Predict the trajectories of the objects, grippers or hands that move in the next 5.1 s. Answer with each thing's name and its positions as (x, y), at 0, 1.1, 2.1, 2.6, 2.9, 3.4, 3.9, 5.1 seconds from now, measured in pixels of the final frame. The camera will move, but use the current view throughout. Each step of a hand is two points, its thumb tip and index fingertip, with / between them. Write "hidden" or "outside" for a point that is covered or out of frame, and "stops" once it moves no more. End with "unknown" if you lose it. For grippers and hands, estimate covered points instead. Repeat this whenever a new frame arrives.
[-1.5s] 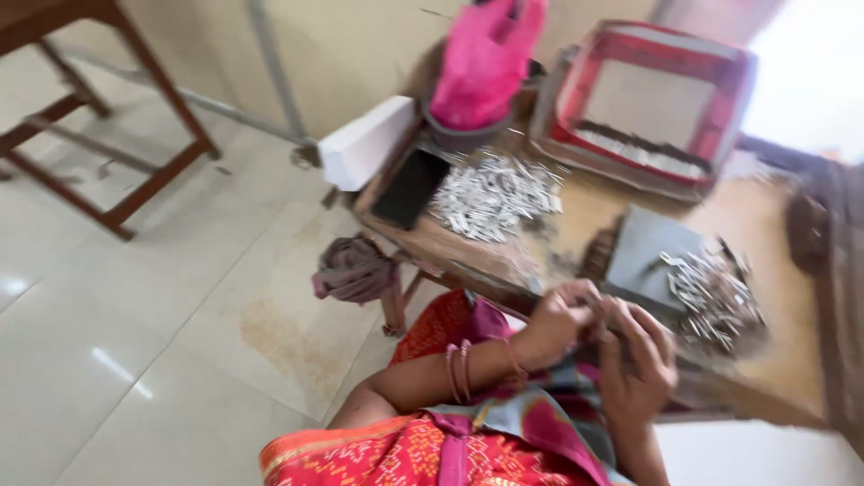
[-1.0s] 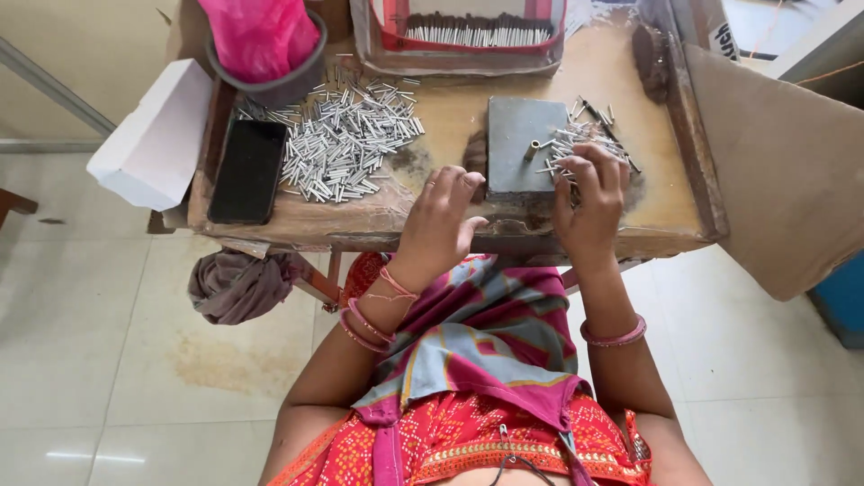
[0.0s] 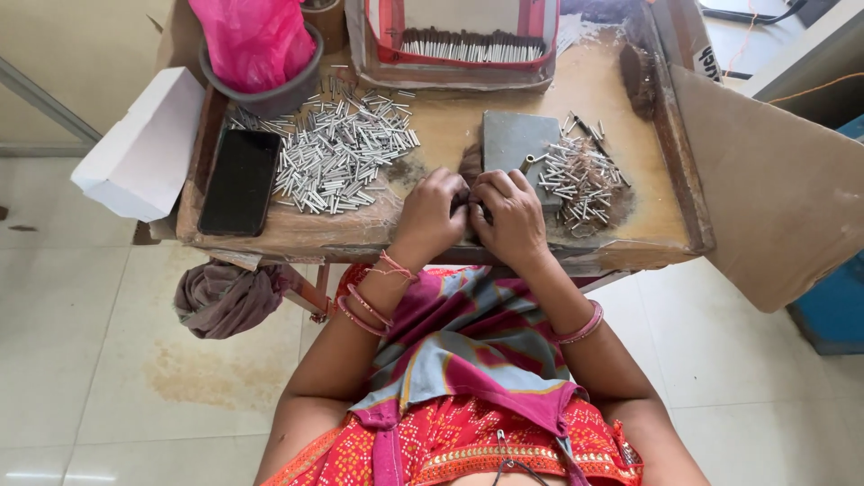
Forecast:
small silver metal tube: hidden hidden hidden hidden (525, 230) (518, 253) (525, 253) (533, 257)
left hand: (462, 204)/(463, 190) (474, 229)/(489, 208) (426, 211)/(428, 201) (464, 210)/(472, 201) (522, 242)/(528, 233) (515, 261)/(523, 247) (522, 258)/(516, 250) (523, 254)/(520, 257)
right hand: (475, 206)/(476, 195) (497, 242)/(499, 235) (519, 243)/(521, 237) (521, 234)/(523, 231) (541, 236)/(533, 236) (531, 257)/(526, 244) (552, 256)/(549, 253) (545, 265)/(550, 250)

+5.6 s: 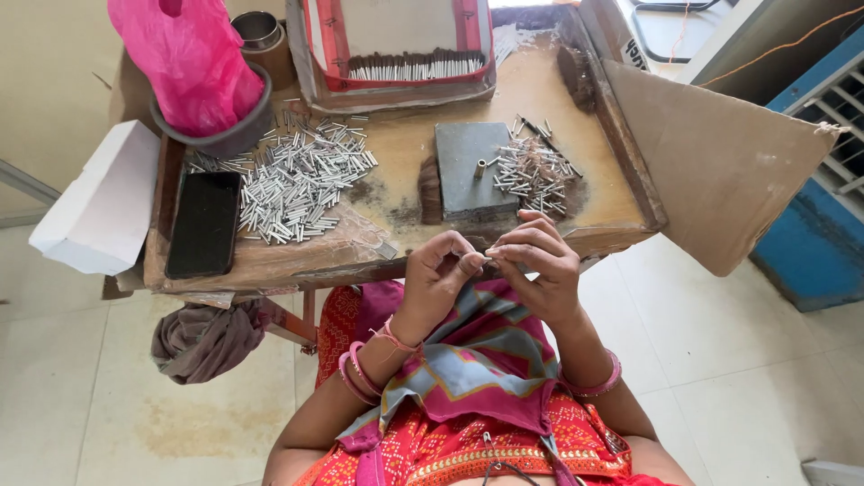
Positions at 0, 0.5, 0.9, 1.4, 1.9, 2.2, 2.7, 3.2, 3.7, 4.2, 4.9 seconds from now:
small silver metal tube: (485, 258) (488, 258) (488, 252) (473, 235) hidden hidden hidden hidden hidden hidden hidden
tuft of brown bristles: hidden hidden hidden hidden hidden hidden hidden (412, 184) (413, 167) (433, 197) (465, 247)
left hand: (481, 258)/(474, 264) (485, 258)/(478, 267) (485, 255)/(474, 258) (477, 236)/(466, 245) (426, 178)/(419, 167) (413, 143)/(427, 151) (385, 140)/(405, 142) (414, 196)/(410, 180) (424, 172)/(414, 162) (408, 120)/(422, 134) (460, 246)/(466, 241)
right hand: (492, 258)/(496, 251) (498, 259)/(500, 251) (496, 253)/(497, 246) (492, 231)/(489, 225) (468, 210)/(468, 202) (431, 229)/(427, 214) (433, 195)/(430, 187) (425, 190)/(424, 185) (452, 228)/(451, 217) (450, 250)/(447, 244) (474, 254)/(471, 255)

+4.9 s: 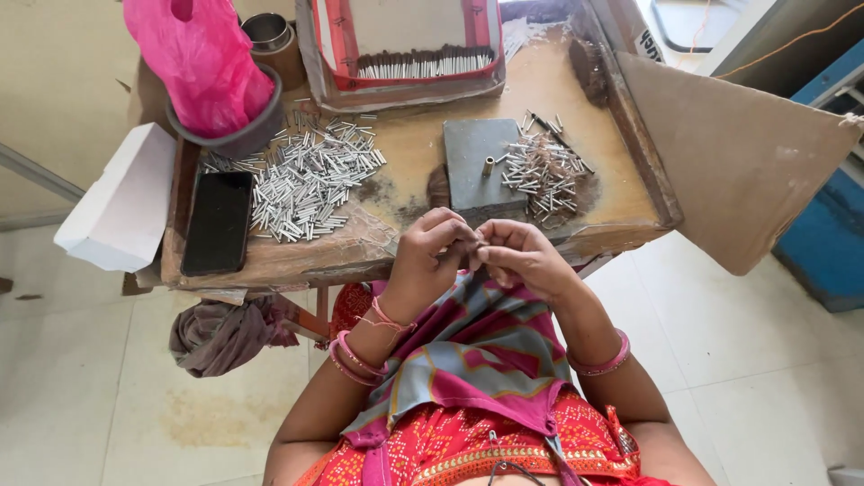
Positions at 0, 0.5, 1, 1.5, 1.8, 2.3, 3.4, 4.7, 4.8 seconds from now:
small silver metal tube: hidden hidden hidden (471, 226) (480, 244) (479, 248) (479, 252) (489, 253) (489, 254)
left hand: (468, 245)/(474, 240) (468, 243)/(466, 244) (361, 181)/(363, 174) (467, 240)/(471, 228) (472, 252)/(476, 238) (471, 254)/(469, 249) (480, 257)/(471, 253) stops
right hand: (483, 254)/(479, 254) (482, 248)/(481, 240) (484, 235)/(484, 233) (496, 230)/(491, 230) (495, 241)/(488, 243) (499, 252)/(497, 248) (495, 254)/(495, 249) (497, 253)/(503, 250) (496, 255)/(502, 250)

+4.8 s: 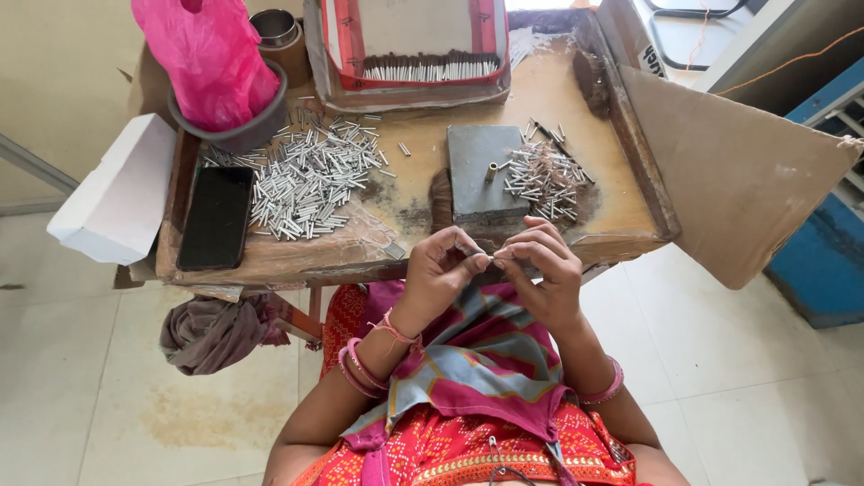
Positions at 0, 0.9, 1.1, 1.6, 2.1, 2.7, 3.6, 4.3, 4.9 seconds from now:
left hand: (485, 258)/(478, 259) (487, 260)/(477, 267) (492, 259)/(479, 269) (491, 266)/(479, 267) (483, 255)/(473, 248) (441, 166)/(436, 165) (420, 196)/(418, 182) (434, 193)/(420, 170) (428, 176)/(431, 171)
right hand: (498, 258)/(504, 253) (501, 265)/(508, 259) (501, 263)/(508, 260) (501, 266)/(508, 263) (507, 251)/(504, 249) (435, 231)/(434, 214) (437, 193)/(431, 185) (460, 249)/(459, 243) (460, 253)/(460, 247)

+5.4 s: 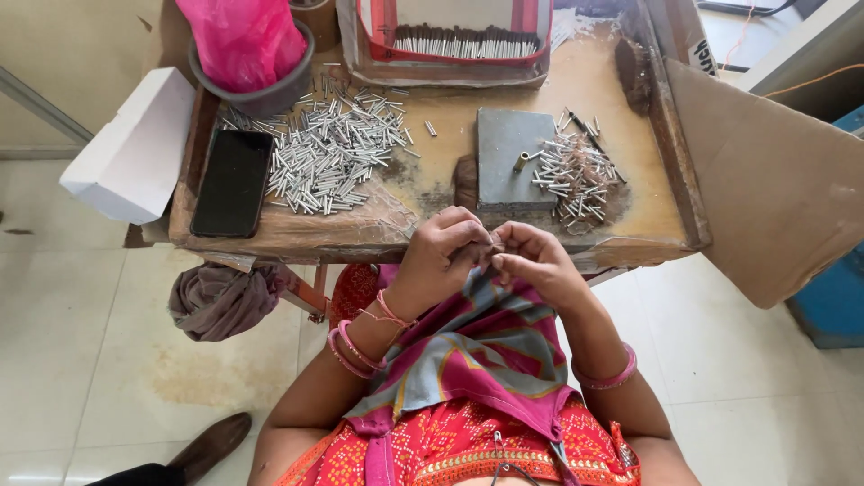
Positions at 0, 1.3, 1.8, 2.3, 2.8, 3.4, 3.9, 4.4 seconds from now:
small silver metal tube: hidden hidden hidden (453, 172) (496, 222) (495, 250) (497, 244) (492, 243)
tuft of brown bristles: (491, 244) (466, 239) (510, 227) (509, 225) (503, 230) (497, 254) hidden hidden
left hand: (482, 248)/(484, 244) (463, 242)/(463, 241) (412, 144)/(418, 133) (441, 188)/(448, 175) (494, 230)/(496, 220) (486, 251)/(497, 240) (492, 249)/(481, 243) (490, 250)/(477, 244)
right hand: (496, 260)/(492, 250) (475, 249)/(474, 233) (513, 223)/(512, 221) (509, 224)/(510, 221) (518, 229)/(509, 229) (511, 252)/(503, 241) (520, 247)/(518, 242) (509, 247)/(507, 241)

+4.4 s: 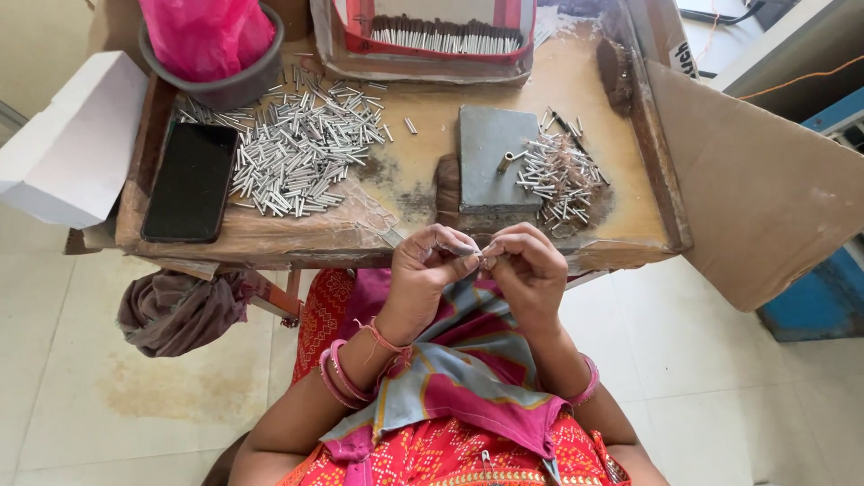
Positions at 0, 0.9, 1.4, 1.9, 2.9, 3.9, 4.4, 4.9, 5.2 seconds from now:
small silver metal tube: (477, 254) (492, 256) (490, 260) (493, 261) hidden hidden hidden hidden hidden
tuft of brown bristles: hidden hidden hidden hidden hidden (444, 173) (444, 182) (489, 247) (477, 263)
left hand: (475, 261)/(461, 255) (482, 255)/(479, 259) (486, 259)/(478, 259) (491, 259)/(479, 264) (454, 180)/(447, 141) (437, 179)/(438, 169) (444, 189)/(441, 180) (483, 248)/(487, 239) (479, 268)/(477, 271)
right hand: (495, 258)/(493, 252) (504, 262)/(506, 245) (499, 260)/(505, 254) (500, 263)/(504, 258) (512, 201)/(516, 188) (453, 183)/(451, 170) (460, 182)/(461, 175) (498, 243)/(490, 243) (489, 278)/(492, 262)

